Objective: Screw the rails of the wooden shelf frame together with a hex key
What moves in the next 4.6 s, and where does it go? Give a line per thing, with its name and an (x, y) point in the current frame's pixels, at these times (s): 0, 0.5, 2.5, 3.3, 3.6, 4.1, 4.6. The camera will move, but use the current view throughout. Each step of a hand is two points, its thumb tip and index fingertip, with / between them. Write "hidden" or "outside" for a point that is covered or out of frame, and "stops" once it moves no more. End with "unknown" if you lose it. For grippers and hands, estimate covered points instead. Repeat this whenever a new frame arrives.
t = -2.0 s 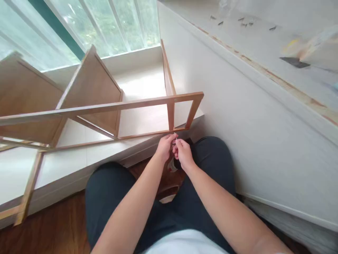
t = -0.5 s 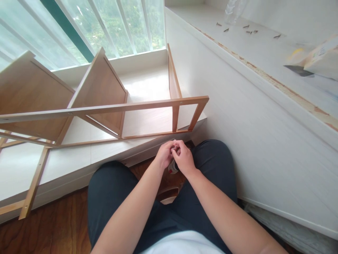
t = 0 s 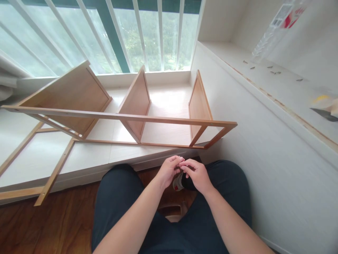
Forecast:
small metal hex key: (181, 165) (207, 145) (183, 170) (195, 152) (192, 150) stops
left hand: (184, 159)/(184, 163) (161, 144)/(163, 143) unknown
right hand: (182, 166)/(179, 166) (212, 147)/(207, 146) (184, 179)/(180, 179) (191, 159)/(190, 163) (189, 157)/(187, 160) stops

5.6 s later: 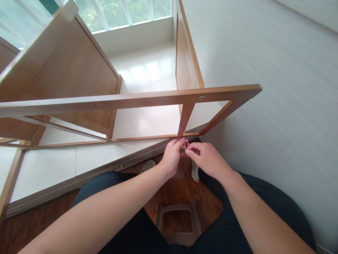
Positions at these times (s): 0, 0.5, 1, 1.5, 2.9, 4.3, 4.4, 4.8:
right hand: (188, 151)/(185, 155) (188, 149)/(186, 158) (186, 150)/(183, 154) (186, 152)/(183, 157) (182, 149)/(183, 155) stops

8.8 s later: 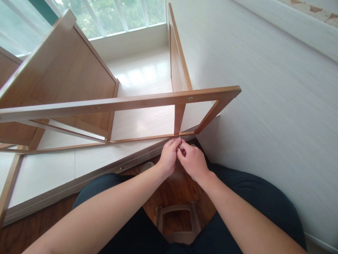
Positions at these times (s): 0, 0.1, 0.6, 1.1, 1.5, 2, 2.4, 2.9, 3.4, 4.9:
right hand: (178, 150)/(179, 152) (177, 151)/(179, 154) (181, 143)/(180, 152) (181, 143)/(181, 150) (180, 143)/(181, 151) (180, 145)/(180, 152) (179, 146)/(180, 153) (177, 146)/(180, 157) (180, 144)/(178, 153) unknown

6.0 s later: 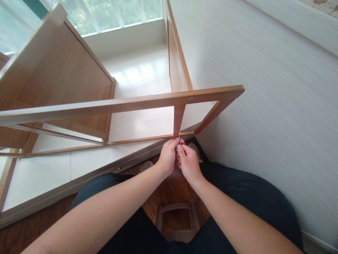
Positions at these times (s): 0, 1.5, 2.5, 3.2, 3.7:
wooden shelf frame: (69, 104) (69, 104) (69, 104) (84, 107) (98, 119)
small metal hex key: (180, 141) (180, 140) (167, 168) (171, 142) (179, 149)
left hand: (181, 139)/(182, 143) (181, 138)/(186, 140) (169, 156)/(169, 157) (81, 162)/(81, 150) (86, 179)/(91, 177)
right hand: (177, 145)/(179, 157) (178, 144)/(178, 155) (173, 172)/(173, 173) (173, 145)/(172, 148) (183, 153)/(184, 154)

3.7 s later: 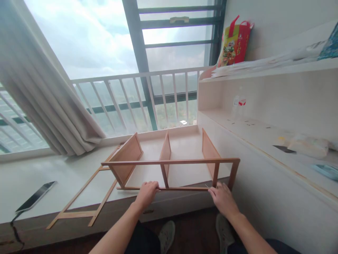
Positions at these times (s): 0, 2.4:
wooden shelf frame: (166, 161) (165, 141)
small metal hex key: (208, 187) (222, 159)
right hand: (210, 188)/(211, 193) (221, 156)/(223, 157)

